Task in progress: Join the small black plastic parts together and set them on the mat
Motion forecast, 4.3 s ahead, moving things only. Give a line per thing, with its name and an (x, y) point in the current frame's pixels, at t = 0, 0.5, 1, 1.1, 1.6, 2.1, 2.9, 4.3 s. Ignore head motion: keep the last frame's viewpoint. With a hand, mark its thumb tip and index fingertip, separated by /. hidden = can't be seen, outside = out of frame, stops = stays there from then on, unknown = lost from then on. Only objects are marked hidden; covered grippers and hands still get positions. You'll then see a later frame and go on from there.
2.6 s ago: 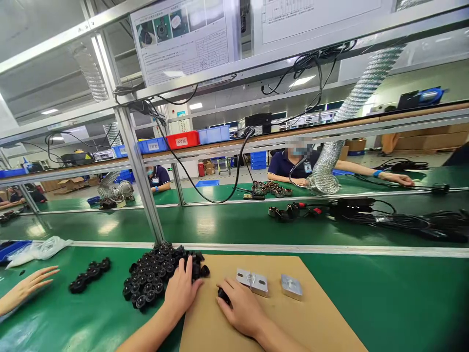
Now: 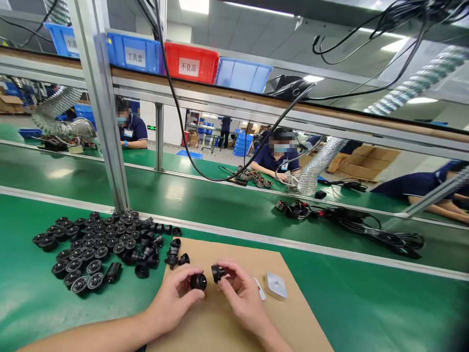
black plastic cap with spout: (218, 273) (209, 285) (206, 285) (207, 286) (209, 287) (210, 288) (221, 273) (225, 260)
black cylindrical plastic body: (199, 282) (198, 284) (197, 284) (198, 285) (198, 288) (198, 287) (211, 274) hidden
black plastic cap with spout: (184, 259) (184, 259) (184, 259) (184, 259) (184, 259) (184, 259) (184, 259) (214, 269)
black cylindrical plastic body: (114, 273) (114, 273) (114, 273) (114, 273) (114, 273) (114, 273) (114, 273) (159, 289)
left hand: (202, 292)/(204, 273) (204, 296)/(207, 279) (204, 296)/(208, 279) (204, 297)/(208, 279) (205, 301)/(207, 279) (204, 299)/(206, 279) (195, 293)/(205, 265) (155, 294)/(159, 281)
right hand: (221, 278)/(216, 266) (214, 293)/(206, 279) (217, 291)/(205, 285) (217, 292)/(205, 288) (211, 296)/(207, 283) (211, 303)/(205, 284) (218, 274)/(218, 271) (216, 276)/(213, 260)

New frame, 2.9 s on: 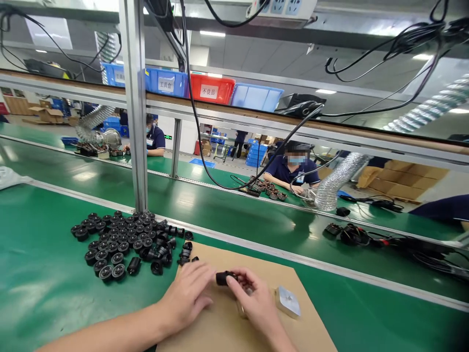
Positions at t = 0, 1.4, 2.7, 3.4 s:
black plastic cap with spout: (231, 278) (235, 266) stops
black cylindrical plastic body: (221, 279) hidden (234, 271) (234, 271)
black plastic cap with spout: (194, 260) (224, 273) (214, 289) (210, 295)
black cylindrical plastic body: (134, 266) (174, 284) (198, 293) (200, 291)
left hand: (205, 295)/(216, 268) (169, 290)/(172, 278) (201, 310)/(199, 295) (207, 310)/(214, 294)
right hand: (228, 278)/(228, 276) (226, 279)/(224, 264) (216, 298)/(212, 284) (217, 303)/(207, 290)

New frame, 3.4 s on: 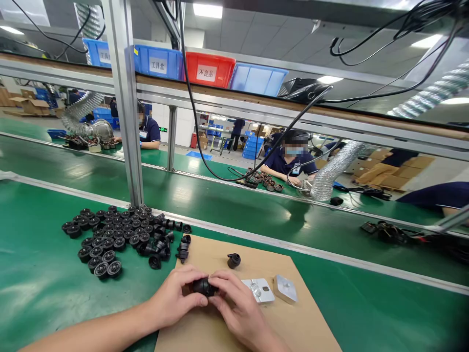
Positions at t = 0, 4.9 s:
black plastic cap with spout: (210, 287) (220, 262)
black cylindrical plastic body: (200, 286) (220, 267)

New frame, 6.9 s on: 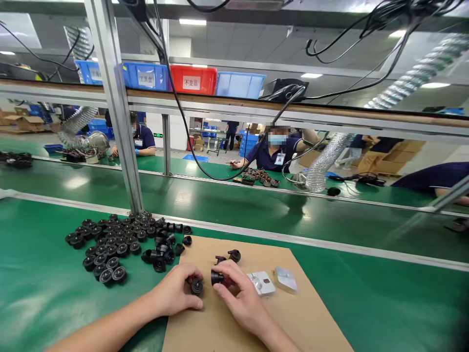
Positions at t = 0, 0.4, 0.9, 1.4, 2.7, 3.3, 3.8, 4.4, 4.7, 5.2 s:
black plastic cap with spout: (217, 278) (212, 285) (212, 283) (214, 286) (214, 288) (214, 286) (214, 281) (214, 282) (215, 269) (216, 268)
black cylindrical plastic body: (196, 286) (202, 283) (202, 282) (203, 284) (203, 284) (204, 289) (205, 279) (212, 286) (213, 273) (215, 272)
left hand: (200, 309)/(201, 287) (210, 302)/(210, 285) (209, 294)/(215, 285) (210, 295)/(215, 276) (209, 293)/(212, 278) (206, 297)/(214, 280) (201, 282)/(206, 264) (178, 256)/(187, 245) (182, 247)/(189, 243) (201, 298)/(218, 293)
right hand: (218, 283)/(212, 272) (216, 293)/(209, 281) (217, 291)/(209, 279) (215, 293)/(210, 279) (221, 294)/(211, 279) (213, 292)/(210, 284) (215, 288)/(210, 277) (220, 289)/(221, 288) (220, 278)/(218, 274) (219, 291)/(210, 295)

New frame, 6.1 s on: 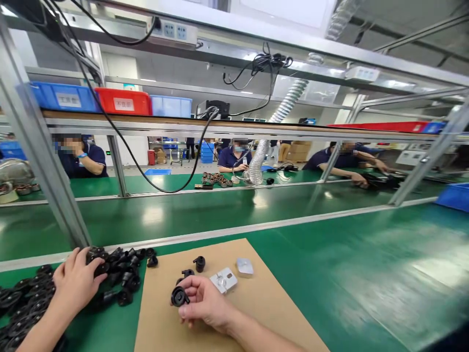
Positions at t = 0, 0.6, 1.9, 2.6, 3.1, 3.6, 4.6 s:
black plastic cap with spout: (179, 296) (176, 286) (163, 301) (164, 307) (165, 312) (163, 308) (167, 284)
black cylindrical plastic body: (96, 259) (163, 299) (165, 306) (166, 313) (167, 316) (166, 311) (177, 287)
left hand: (99, 266)/(100, 261) (170, 309)/(170, 294) (171, 316)/(175, 294) (172, 320)/(177, 299) (175, 328)/(178, 303) (170, 318)/(175, 296) (134, 292)/(140, 284)
right hand: (178, 317)/(179, 291) (181, 297)/(181, 281) (175, 318)/(177, 299) (177, 310)/(182, 311) (182, 302)/(192, 316) (183, 317)/(175, 303) (187, 295)/(184, 281)

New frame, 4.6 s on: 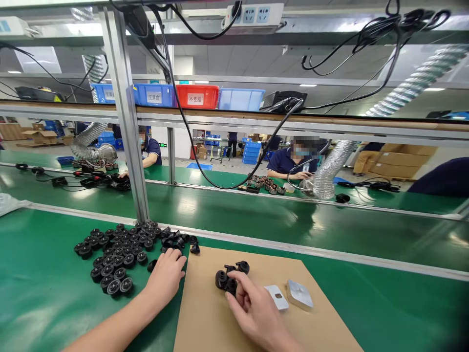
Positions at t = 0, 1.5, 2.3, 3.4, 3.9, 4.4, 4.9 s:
black plastic cap with spout: hidden (230, 287) (223, 296) (221, 298) (222, 302) stops
left hand: (180, 270)/(185, 265) (144, 256)/(146, 247) (215, 314)/(215, 298) (215, 311)/(220, 295) (216, 315)/(222, 300) (213, 311)/(220, 297) (210, 306)/(220, 283)
right hand: (230, 295)/(227, 280) (228, 294)/(224, 278) (227, 305)/(220, 287) (226, 307)/(219, 294) (223, 311)/(220, 296) (230, 302)/(225, 302) (228, 311)/(222, 295)

